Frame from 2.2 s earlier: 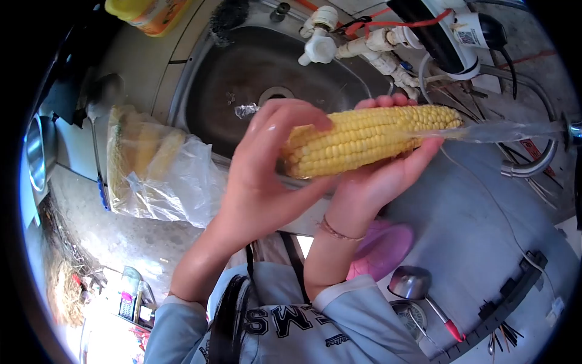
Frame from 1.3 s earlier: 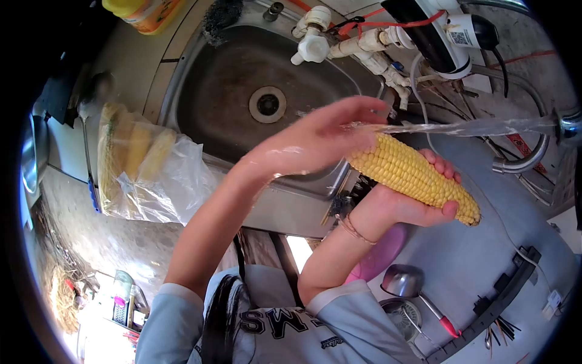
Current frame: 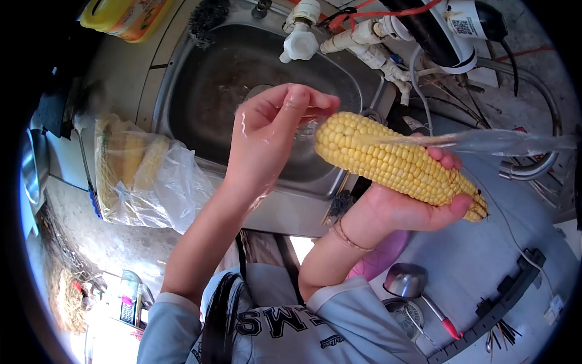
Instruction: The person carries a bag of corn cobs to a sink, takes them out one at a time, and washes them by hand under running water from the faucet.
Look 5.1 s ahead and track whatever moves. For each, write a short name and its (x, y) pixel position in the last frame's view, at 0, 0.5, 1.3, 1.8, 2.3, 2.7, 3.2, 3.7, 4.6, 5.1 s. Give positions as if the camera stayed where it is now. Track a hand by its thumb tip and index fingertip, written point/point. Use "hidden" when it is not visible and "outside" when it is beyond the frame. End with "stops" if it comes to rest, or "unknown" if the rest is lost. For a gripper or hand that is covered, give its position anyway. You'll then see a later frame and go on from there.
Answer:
husked yellow corn cob: (398, 164) (403, 172) (396, 182) (398, 182) (396, 174) (364, 144) (296, 114) (294, 126) (305, 139) (297, 138)
left hand: (305, 88)/(322, 101) (335, 152)/(336, 136) (317, 120)/(314, 122) (333, 133)/(332, 125) (358, 139)/(368, 127) (325, 188)/(324, 127) (297, 195)/(270, 124) (298, 200)/(271, 134) (289, 205)/(297, 144) (293, 206)/(281, 151)
right hand: (470, 203)/(457, 162) (469, 222)/(457, 182) (458, 245)/(460, 195) (466, 245)/(463, 190) (462, 227)/(460, 180) (431, 146)/(408, 103) (364, 102)/(326, 91) (322, 117)/(315, 133) (354, 123)/(339, 132) (331, 124)/(340, 127)

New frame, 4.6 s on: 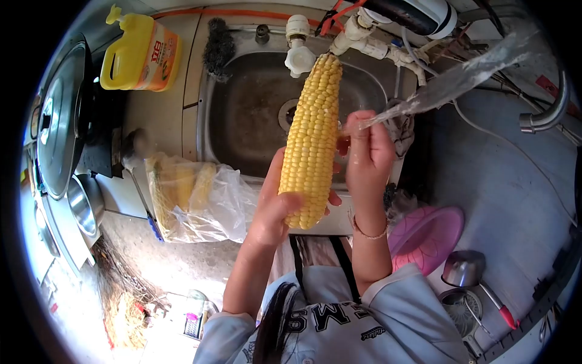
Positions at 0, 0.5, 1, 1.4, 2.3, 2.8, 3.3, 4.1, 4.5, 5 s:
husked yellow corn cob: (311, 141) (309, 142) (306, 142) (297, 128) (310, 125) (321, 125) (318, 124) (309, 122) (305, 122) (324, 104)
left hand: (303, 197)/(311, 147) (315, 201)/(300, 155) (280, 202)/(311, 146) (291, 205)/(294, 139) (308, 192)/(302, 136) (323, 196)/(302, 137) (326, 192)/(300, 137) (324, 190)/(295, 135) (320, 187)/(290, 134) (342, 175)/(302, 117)
right hand: (354, 116)/(345, 128) (331, 123)/(340, 123) (335, 143)/(336, 128) (323, 153)/(336, 142) (342, 128)/(351, 120) (335, 135)/(340, 126) (332, 146)/(332, 129) (334, 142)/(354, 102) (336, 125)/(337, 124) (375, 128)/(361, 102)

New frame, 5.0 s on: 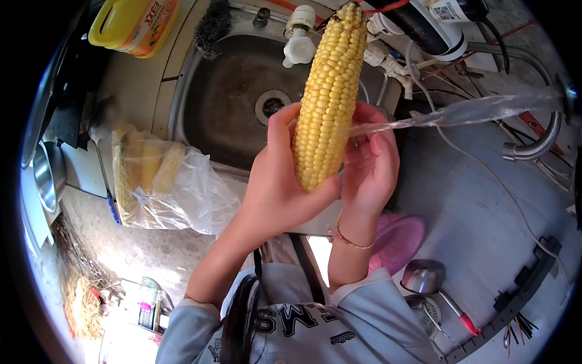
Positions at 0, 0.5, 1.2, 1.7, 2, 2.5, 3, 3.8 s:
husked yellow corn cob: (327, 98) (338, 97) (352, 124) (333, 126) (348, 144) (355, 145) (369, 145) (377, 145)
left hand: (333, 174)/(301, 107) (335, 164)/(313, 93) (300, 151)/(302, 134) (320, 202)/(299, 142) (307, 196)/(297, 137) (320, 159)/(320, 119) (331, 154)/(326, 142) (335, 156)/(335, 142)
right hand: (372, 132)/(361, 104) (363, 105)/(345, 78) (387, 133)/(354, 83) (379, 129)/(335, 79) (420, 146)/(381, 93) (429, 152)/(374, 104) (427, 166)/(382, 111) (418, 167)/(389, 117)

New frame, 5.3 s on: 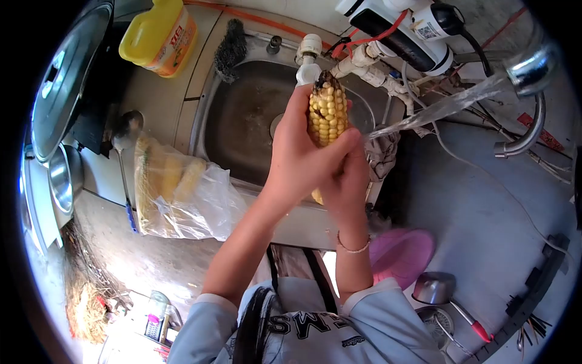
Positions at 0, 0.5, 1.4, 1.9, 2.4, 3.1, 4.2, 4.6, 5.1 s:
husked yellow corn cob: (327, 132) (335, 164) (345, 151) (375, 172) (365, 175) (364, 169) (357, 164) (353, 164) (350, 164)
left hand: (354, 130)/(326, 92) (327, 100)/(318, 107) (286, 93)/(335, 91) (344, 110)/(379, 109) (341, 116)/(363, 119) (339, 121)/(367, 129) (373, 135)/(374, 125) (386, 136)/(392, 119) (373, 146)/(385, 113)
right hand: (309, 157)/(331, 120) (328, 194)/(310, 172) (333, 172)/(356, 155) (358, 181)/(372, 174) (352, 184)/(364, 179) (351, 178)/(365, 172) (345, 176)/(357, 170) (342, 178)/(355, 170) unknown

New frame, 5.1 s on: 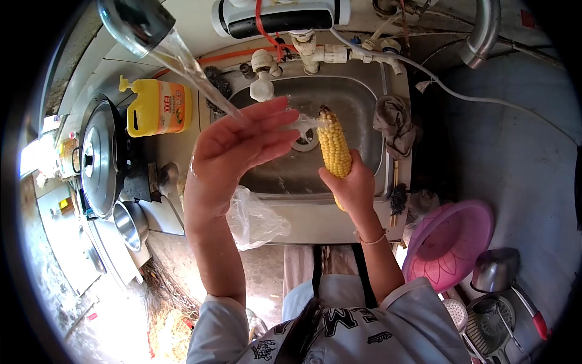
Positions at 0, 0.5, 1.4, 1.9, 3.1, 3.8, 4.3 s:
husked yellow corn cob: (334, 152) (331, 152) (304, 140) (284, 154) (281, 182) (277, 173) (272, 157)
left hand: (261, 142)/(275, 102) (272, 142)/(294, 129) (224, 105)/(237, 83) (247, 132)/(251, 112) (261, 138)/(276, 123) (238, 121)/(259, 114) (214, 135)/(219, 122)

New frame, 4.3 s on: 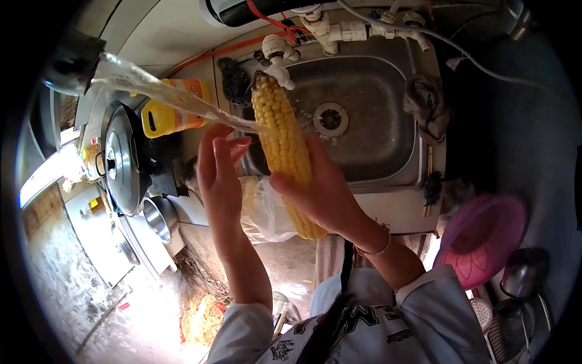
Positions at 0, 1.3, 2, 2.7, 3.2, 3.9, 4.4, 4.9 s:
husked yellow corn cob: (286, 153) (252, 163) (263, 152) (283, 135) (270, 120) (231, 135) (317, 124) (308, 126)
left hand: (219, 135)/(227, 119) (260, 216)/(252, 153) (292, 199)/(250, 146) (307, 194)/(262, 137) (296, 175)/(244, 136) (269, 186)/(204, 159) (275, 167)/(261, 123) (309, 181)/(270, 136)
right hand: (274, 178)/(290, 148) (292, 128)/(295, 126) (276, 156)/(284, 153) (294, 112)/(290, 116) (307, 97)/(270, 101) (276, 93)/(268, 88) (351, 104)/(288, 91) (338, 101)/(302, 81)

